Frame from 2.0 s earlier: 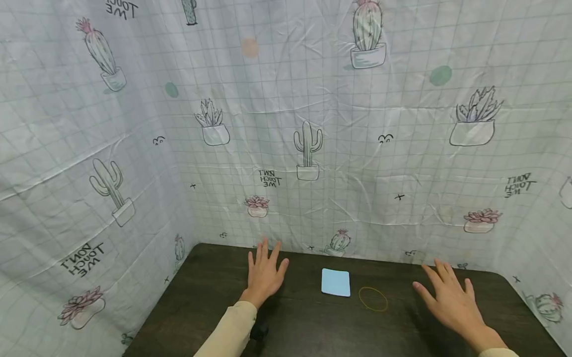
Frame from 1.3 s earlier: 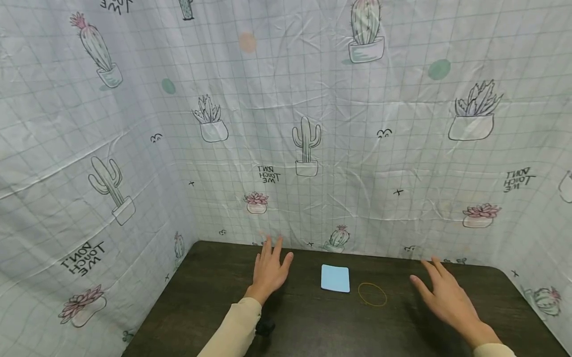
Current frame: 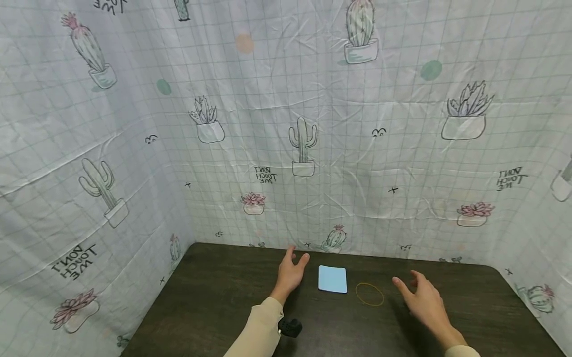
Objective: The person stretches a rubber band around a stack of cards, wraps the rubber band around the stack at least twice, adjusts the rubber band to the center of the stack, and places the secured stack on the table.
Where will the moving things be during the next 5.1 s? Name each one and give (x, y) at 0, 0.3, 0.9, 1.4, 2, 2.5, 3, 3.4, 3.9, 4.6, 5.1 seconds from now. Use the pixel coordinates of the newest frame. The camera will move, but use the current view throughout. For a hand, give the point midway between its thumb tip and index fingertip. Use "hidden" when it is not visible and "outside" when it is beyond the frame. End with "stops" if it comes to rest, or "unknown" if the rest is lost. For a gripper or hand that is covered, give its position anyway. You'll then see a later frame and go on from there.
stack of light blue cards: (333, 280) (333, 280) (333, 280) (333, 280) (333, 280) (333, 277) (333, 278) (334, 277) (334, 275) (325, 266) (325, 266)
left hand: (310, 248) (318, 251) (327, 254) (331, 258) (331, 262) (333, 264) (334, 269) (334, 269) (335, 267) (328, 257) (327, 256)
right hand: (411, 272) (408, 277) (397, 282) (391, 286) (389, 290) (390, 292) (390, 293) (390, 293) (390, 293) (391, 292) (384, 279)

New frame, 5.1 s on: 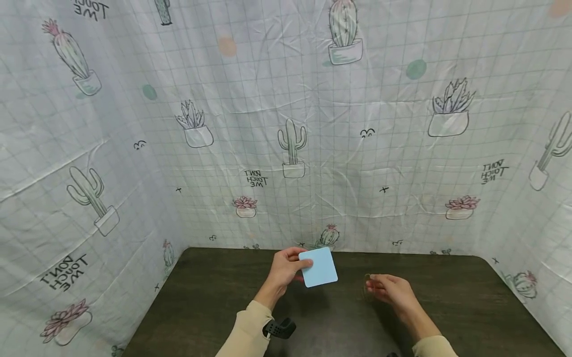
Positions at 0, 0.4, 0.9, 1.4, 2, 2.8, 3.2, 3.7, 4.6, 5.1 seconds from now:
stack of light blue cards: (318, 267) (316, 266) (319, 269) (320, 267) (319, 267) (325, 268) (329, 269) (332, 271) (331, 268) (330, 266)
yellow rubber band: (366, 285) (372, 279) (375, 272) (368, 267) (364, 266) (359, 265) (353, 263) (344, 263) (339, 262) (337, 261)
left hand: (320, 256) (318, 254) (321, 256) (321, 255) (321, 255) (326, 255) (331, 256) stops
right hand: (377, 276) (380, 265) (383, 259) (373, 261) (368, 264) (363, 261) (358, 259) (351, 260) (347, 260) (345, 263)

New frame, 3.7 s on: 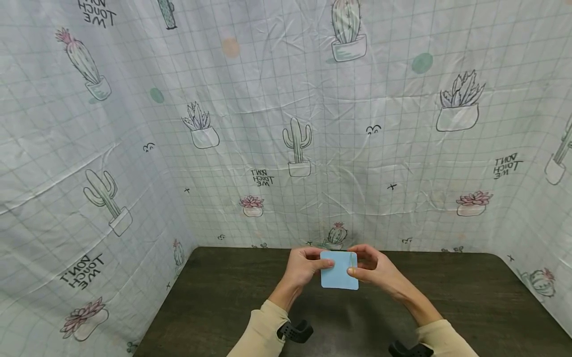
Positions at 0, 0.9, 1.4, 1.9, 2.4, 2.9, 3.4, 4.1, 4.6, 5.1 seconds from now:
stack of light blue cards: (339, 270) (338, 267) (337, 265) (335, 262) (332, 259) (331, 258) (330, 255) stops
yellow rubber band: (351, 262) (346, 261) (344, 260) (343, 260) (341, 260) (340, 260) (338, 262) (335, 267) stops
left hand: (341, 256) (339, 254) (338, 253) (335, 251) (332, 248) (330, 247) stops
right hand: (358, 258) (354, 259) (352, 262) (351, 268) (349, 274) (348, 277) (346, 281) (341, 289) (335, 296) (332, 298)

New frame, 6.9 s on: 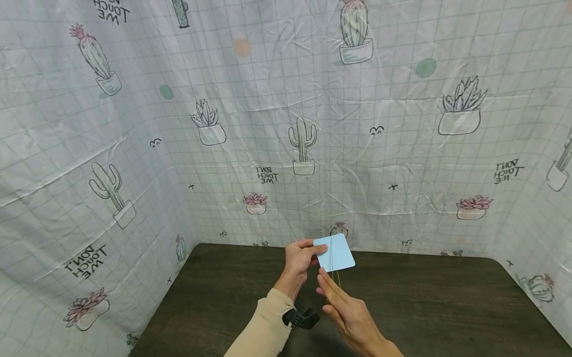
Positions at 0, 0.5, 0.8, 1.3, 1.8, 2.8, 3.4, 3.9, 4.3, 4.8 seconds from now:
stack of light blue cards: (334, 253) (334, 250) (333, 248) (329, 240) (328, 234) (332, 243) (336, 256) (335, 264) (333, 270) (335, 276)
yellow rubber band: (333, 265) (335, 262) (336, 261) (340, 257) (340, 256) (332, 259) (332, 270) (334, 275) (334, 278) (336, 282)
left hand: (334, 244) (334, 242) (332, 239) (329, 234) (327, 228) (332, 234) (337, 245) (337, 252) (339, 258) (342, 265)
right hand: (333, 292) (338, 289) (347, 286) (362, 273) (365, 268) (366, 258) (360, 260) (357, 262) (353, 264) (351, 266)

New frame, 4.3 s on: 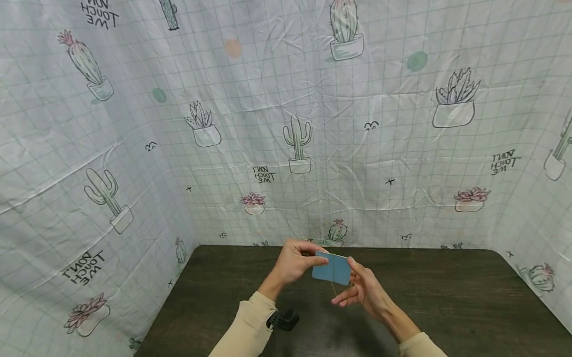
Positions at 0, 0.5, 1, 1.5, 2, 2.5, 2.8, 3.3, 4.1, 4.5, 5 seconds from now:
yellow rubber band: (333, 276) (334, 279) (334, 277) (339, 273) (337, 269) (339, 264) (339, 258) (340, 257) (341, 260) (337, 265) (336, 266)
left hand: (337, 256) (340, 262) (339, 261) (341, 258) (338, 257) (338, 252) (338, 247) (336, 245) (340, 244) (349, 246) (347, 245)
right hand: (352, 261) (350, 263) (359, 270) (353, 263) (349, 265) (350, 262) (349, 258) (351, 257) (357, 250) (353, 252) (352, 253)

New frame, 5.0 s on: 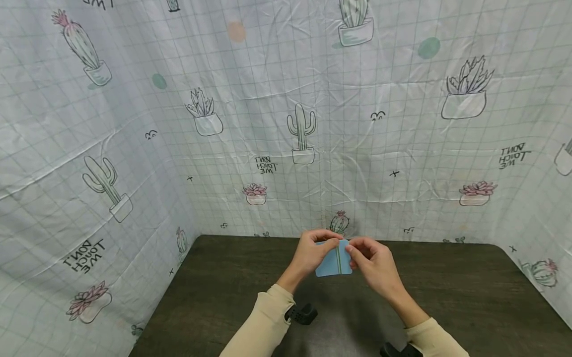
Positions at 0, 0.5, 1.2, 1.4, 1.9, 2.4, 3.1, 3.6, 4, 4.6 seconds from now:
stack of light blue cards: (333, 258) (334, 253) (335, 248) (333, 248) (334, 252) (337, 246) (338, 246) (342, 247) (341, 257) (341, 272)
yellow rubber band: (339, 259) (338, 254) (337, 247) (335, 247) (336, 253) (340, 245) (341, 246) (344, 247) (343, 257) (342, 272)
left hand: (350, 238) (348, 240) (348, 260) (345, 261) (344, 235) (352, 258) (347, 248) (337, 241) (338, 252) (336, 266)
right hand: (355, 246) (358, 243) (359, 239) (358, 238) (356, 241) (362, 236) (362, 236) (364, 238) (364, 249) (363, 264)

